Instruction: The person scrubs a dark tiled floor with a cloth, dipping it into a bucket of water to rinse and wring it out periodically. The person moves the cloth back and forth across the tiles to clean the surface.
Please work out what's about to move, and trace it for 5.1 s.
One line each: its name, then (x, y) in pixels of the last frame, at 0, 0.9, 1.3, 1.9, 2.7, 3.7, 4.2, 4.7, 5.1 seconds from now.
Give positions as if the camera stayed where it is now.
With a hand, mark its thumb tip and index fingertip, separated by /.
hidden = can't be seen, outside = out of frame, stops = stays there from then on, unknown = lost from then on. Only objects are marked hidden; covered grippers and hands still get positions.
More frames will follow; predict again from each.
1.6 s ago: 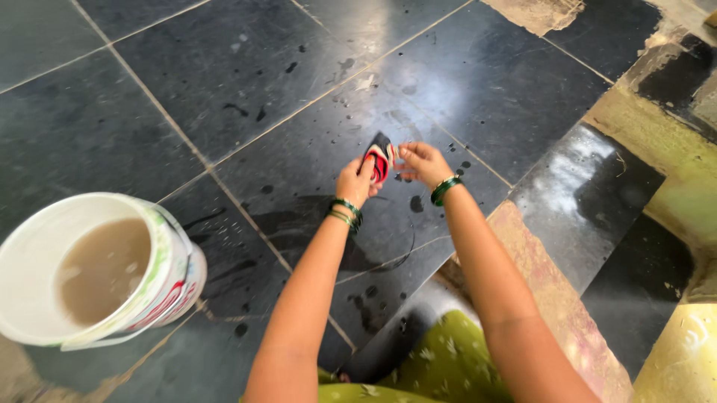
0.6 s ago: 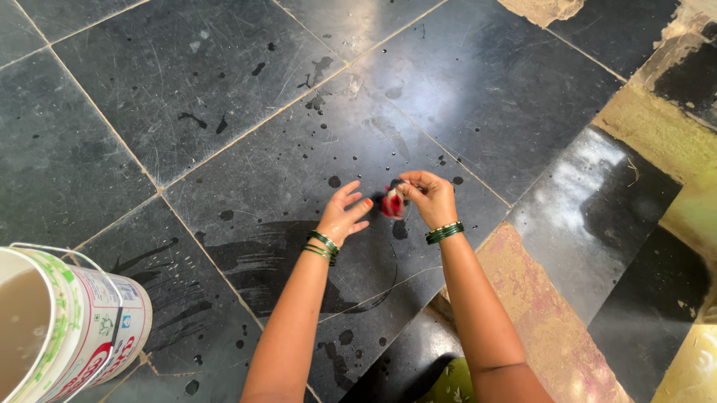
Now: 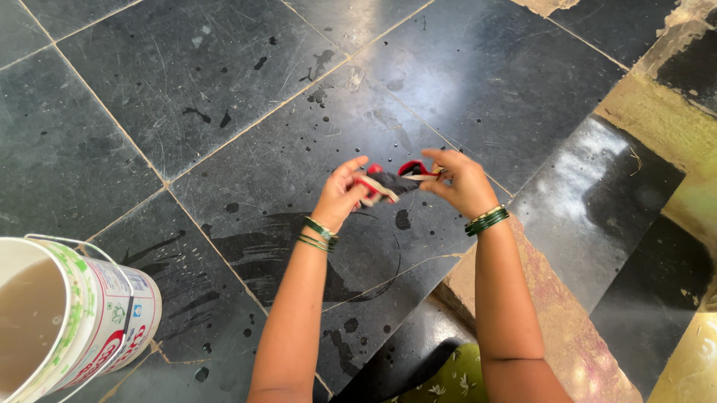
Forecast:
dark cloth with red and white trim: (392, 182) (372, 187) (367, 204) (339, 187) (325, 188) (272, 169) (344, 141) (405, 152) (432, 182)
left hand: (364, 181)/(364, 160) (323, 164)/(353, 165) (309, 167)/(320, 156) (284, 210)/(292, 188) (283, 189)/(279, 182) (288, 192)/(268, 179) (357, 176)/(336, 154) (406, 191)/(393, 164) (420, 223)/(412, 193)
right hand: (423, 187)/(424, 155) (404, 224)/(398, 200) (449, 206)/(442, 181) (408, 207)/(404, 178) (307, 169)/(318, 145) (263, 158)/(264, 137) (344, 125)/(359, 110) (410, 139)/(429, 127) (439, 173)/(464, 167)

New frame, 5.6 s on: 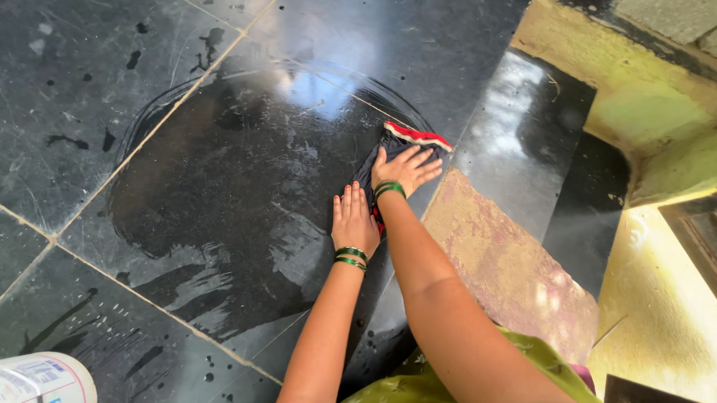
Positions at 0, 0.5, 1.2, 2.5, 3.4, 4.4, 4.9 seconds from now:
dark cloth with red and white trim: (387, 168) (361, 172) (348, 181) (228, 232) (95, 219) (279, 253) (371, 238)
left hand: (374, 216)/(358, 187) (370, 208)/(341, 177) (345, 224)/(320, 195) (219, 275)/(187, 258) (110, 267)/(65, 262) (281, 285)/(256, 259) (355, 268)/(339, 239)
right hand: (385, 149)/(420, 145) (350, 147)/(365, 123) (350, 162)/(365, 140) (211, 235)/(227, 201) (82, 236)/(80, 201) (285, 245)/(294, 217) (381, 227)/(404, 210)

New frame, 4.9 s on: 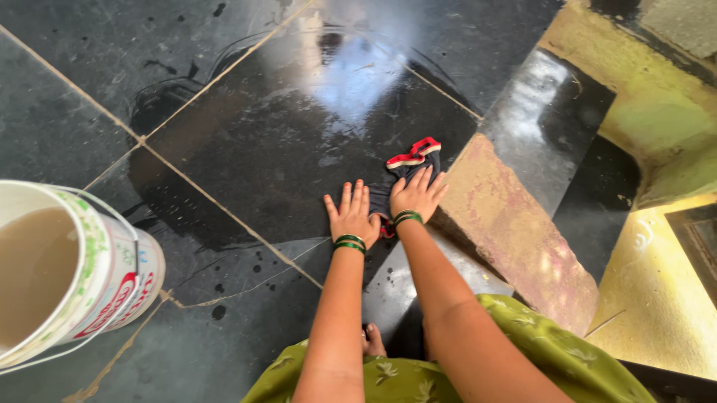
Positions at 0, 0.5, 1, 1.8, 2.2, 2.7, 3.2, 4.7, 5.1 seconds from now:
dark cloth with red and white trim: (392, 188) (409, 187) (430, 115) (444, 72) (439, 45) (438, 38) (359, 24) (283, 47) (292, 41)
left hand: (375, 213)/(362, 186) (387, 199)/(374, 174) (415, 134)/(405, 108) (430, 74)/(419, 53) (434, 45)/(426, 23) (434, 36)/(424, 15) (346, 38)/(328, 18) (282, 59)/(256, 38) (294, 60)/(271, 40)
right hand: (402, 180)/(426, 167) (414, 164)/(444, 157) (435, 84)/(467, 82) (444, 49)/(470, 40) (440, 25)/(461, 12) (437, 19)/(456, 5) (350, 4)/outside (265, 37)/(266, 18) (289, 27)/(295, 8)

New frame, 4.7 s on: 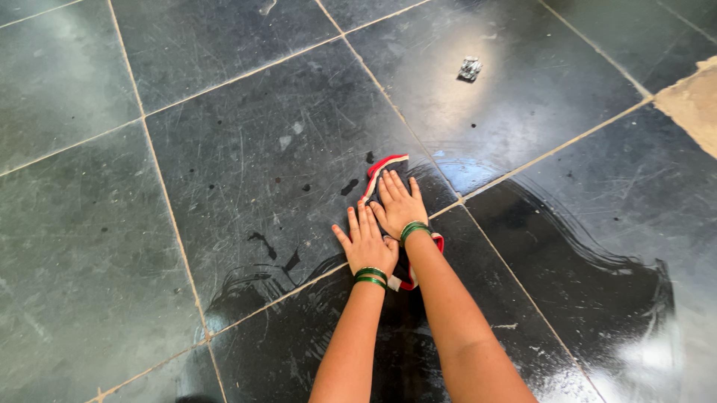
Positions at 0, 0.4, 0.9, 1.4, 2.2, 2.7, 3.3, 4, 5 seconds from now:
dark cloth with red and white trim: (390, 222) (403, 217) (563, 261) (605, 312) (677, 221) (665, 290) (617, 313) (565, 188) (356, 223)
crumpled silver foil wrapper: (469, 69) (469, 69) (469, 69) (469, 69) (469, 69) (469, 69) (469, 69) (469, 69) (315, 225)
left hand: (384, 238)/(363, 206) (398, 242)/(379, 212) (536, 292)/(540, 260) (575, 324)/(584, 292) (663, 248)/(671, 218) (640, 301)/(661, 275) (588, 327)/(596, 293) (545, 200)/(536, 173) (340, 262)/(319, 243)
right hand: (373, 204)/(383, 178) (405, 201)/(419, 179) (584, 240)/(619, 235) (624, 301)/(667, 317) (697, 199)/outside (685, 284)/outside (629, 281)/(676, 295) (561, 159)/(597, 149) (332, 229)/(339, 193)

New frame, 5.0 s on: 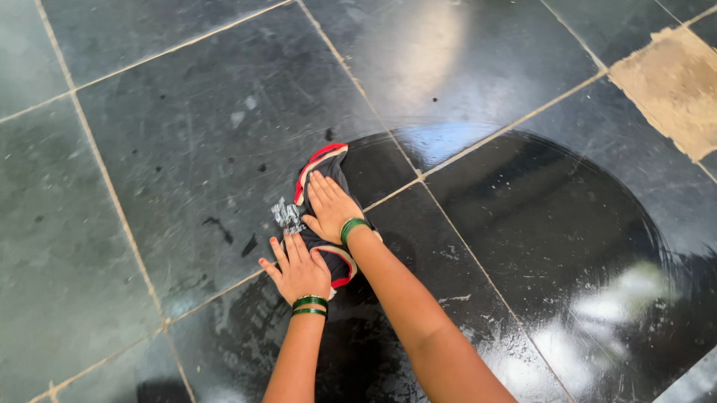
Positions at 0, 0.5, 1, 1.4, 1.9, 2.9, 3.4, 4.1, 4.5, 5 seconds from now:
dark cloth with red and white trim: (327, 213) (313, 229) (325, 219) (347, 269) (342, 280) (313, 293) (465, 294) (481, 327) outside hidden
crumpled silver foil wrapper: (287, 215) (268, 228) (275, 220) (297, 272) (282, 308) (301, 355) (446, 349) hidden hidden outside
left hand: (312, 251)/(291, 232) (308, 254)/(287, 239) (317, 239)/(303, 222) (334, 286)/(320, 262) (323, 313)/(303, 291) (316, 342)/(280, 321) (449, 355)/(436, 312) (439, 382)/(443, 347) outside unknown
right hand: (303, 219)/(310, 183) (298, 222)/(300, 188) (321, 212)/(332, 186) (346, 266)/(361, 238) (338, 262)/(356, 232) (309, 273)/(319, 243) (466, 269)/(488, 249) (476, 323)/(509, 309) (516, 397)/(509, 378) unknown

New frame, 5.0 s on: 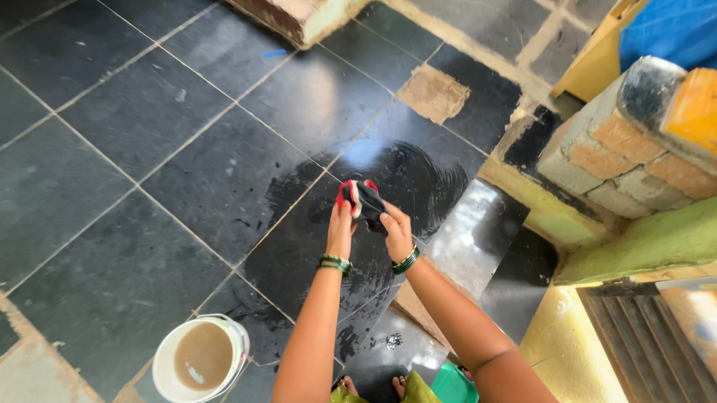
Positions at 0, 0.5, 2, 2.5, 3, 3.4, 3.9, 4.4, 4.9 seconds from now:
dark cloth with red and white trim: (363, 203) (413, 311) outside outside outside stops
white plastic bucket: (202, 357) (202, 357) (202, 357) (202, 357) (202, 357) (245, 363) (266, 393) outside (244, 398)
left hand: (348, 207)/(353, 201) (363, 225)/(350, 247) outside outside outside outside outside outside outside
right hand: (384, 214)/(376, 200) (388, 242)/(402, 216) outside (225, 383)/(213, 382) outside/(235, 385) (277, 383)/(274, 372) outside outside outside

